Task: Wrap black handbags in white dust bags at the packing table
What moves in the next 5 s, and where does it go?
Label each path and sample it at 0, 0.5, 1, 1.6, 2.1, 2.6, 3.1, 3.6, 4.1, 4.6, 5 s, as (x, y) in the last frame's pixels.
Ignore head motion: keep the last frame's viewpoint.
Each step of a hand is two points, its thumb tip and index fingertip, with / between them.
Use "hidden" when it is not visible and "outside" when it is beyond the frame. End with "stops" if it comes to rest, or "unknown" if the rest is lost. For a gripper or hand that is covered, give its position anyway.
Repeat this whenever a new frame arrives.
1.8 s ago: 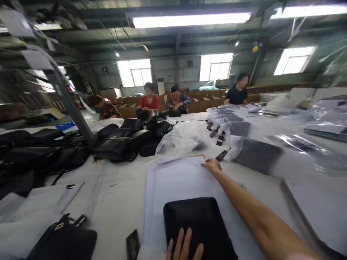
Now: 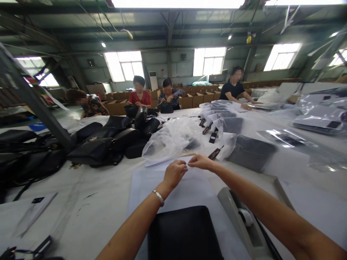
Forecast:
black handbag with tag: (183, 237) (183, 237) (183, 237) (186, 250) (183, 239) (186, 247) (188, 255) (189, 259) outside outside outside
white wrapping sheet: (179, 192) (179, 194) (179, 197) outside outside outside outside outside outside outside outside
left hand: (187, 170)/(188, 169) (168, 174)/(169, 171) (165, 194)/(168, 182) outside outside outside outside outside outside outside outside
right hand: (188, 163)/(189, 165) (195, 154)/(193, 152) (189, 181)/(184, 184) outside outside outside outside outside unknown

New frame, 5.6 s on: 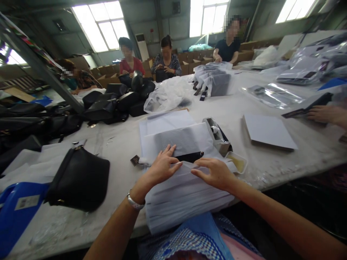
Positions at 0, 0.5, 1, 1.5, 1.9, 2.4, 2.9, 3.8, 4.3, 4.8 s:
white wrapping sheet: (180, 157) (180, 156) (177, 152) (177, 149) (177, 148) (180, 148) stops
left hand: (182, 165)/(181, 167) (176, 168)/(177, 167) (170, 152)/(169, 154) (168, 144)/(167, 147) (169, 144)/(173, 139) (177, 152)/(181, 145) stops
right hand: (192, 170)/(193, 168) (202, 161)/(198, 161) (193, 142)/(189, 143) (189, 140)/(189, 141) (188, 138)/(190, 139) (199, 164)/(192, 155) (228, 152)/(224, 152) (228, 148)/(226, 150) (230, 145)/(224, 145) (187, 139)/(189, 138)

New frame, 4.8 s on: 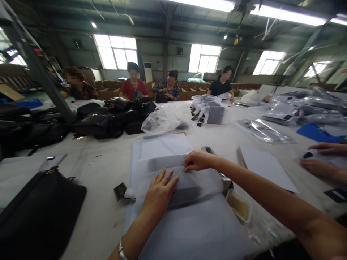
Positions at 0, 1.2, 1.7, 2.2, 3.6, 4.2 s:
black handbag with tag: (173, 183) (176, 188) (176, 189) (175, 188) (148, 191) (178, 176)
white wrapping sheet: (177, 183) (183, 199) (181, 198) (180, 198) (150, 191) (185, 173)
left hand: (173, 187)/(178, 177) (174, 188)/(178, 178) (174, 187)/(178, 178) (172, 184)/(176, 173) (157, 174)/(158, 160) (177, 173)/(175, 160)
right hand: (187, 171)/(189, 169) (228, 174)/(226, 174) (234, 195)/(231, 195) (255, 190)/(242, 184) (173, 156)/(177, 153) (189, 198)/(177, 179)

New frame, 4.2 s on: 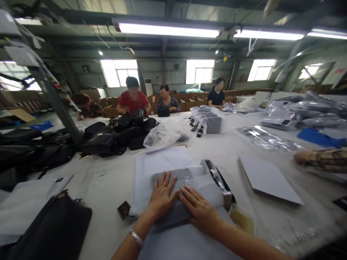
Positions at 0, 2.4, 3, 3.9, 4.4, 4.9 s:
black handbag with tag: (175, 196) (227, 144) stops
white wrapping sheet: (180, 194) (222, 141) stops
black handbag with tag: (54, 233) (54, 244) (167, 200) (177, 206) stops
white wrapping sheet: hidden (172, 203) (172, 203) (172, 203) (166, 170) (166, 168)
left hand: (178, 189)/(175, 175) (36, 238)/(24, 235) (114, 228)/(140, 206) (132, 227)/(132, 222) unknown
right hand: (191, 216)/(178, 196) (202, 205)/(196, 192) (182, 196)/(173, 197) (190, 186)/(190, 183) (167, 157)/(171, 149) (172, 151)/(168, 151)

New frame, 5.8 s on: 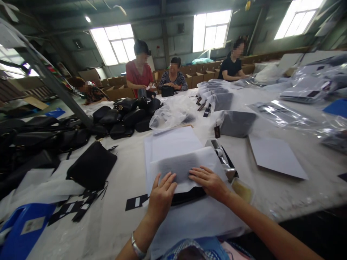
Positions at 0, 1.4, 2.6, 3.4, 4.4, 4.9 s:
black handbag with tag: (182, 182) (178, 171) (184, 166) (185, 166) (186, 172) (185, 167)
white wrapping sheet: (184, 173) (180, 168) (183, 161) (188, 176) (188, 186) (188, 174)
left hand: (172, 186)/(178, 185) (173, 182)/(169, 165) (180, 178)/(179, 162) (179, 184)/(186, 171) (189, 190)/(186, 173) (183, 183)/(186, 182)
right hand: (203, 181)/(188, 177) (200, 173)/(201, 163) (198, 169)/(198, 172) (219, 208)/(214, 200) (208, 204)/(207, 206) (198, 186)/(197, 174)

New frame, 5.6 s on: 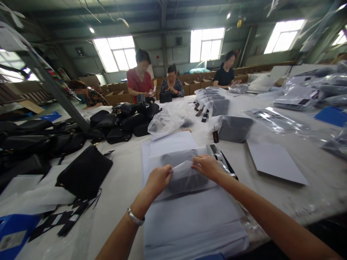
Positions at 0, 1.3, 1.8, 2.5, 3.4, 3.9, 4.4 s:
left hand: (171, 173)/(173, 173) (182, 180)/(181, 164) stops
right hand: (192, 166)/(193, 165) (232, 173)/(231, 173) (236, 171)/(234, 171) (241, 185)/(240, 187) (191, 159)/(193, 159) (205, 145)/(207, 145) (225, 167)/(225, 171)

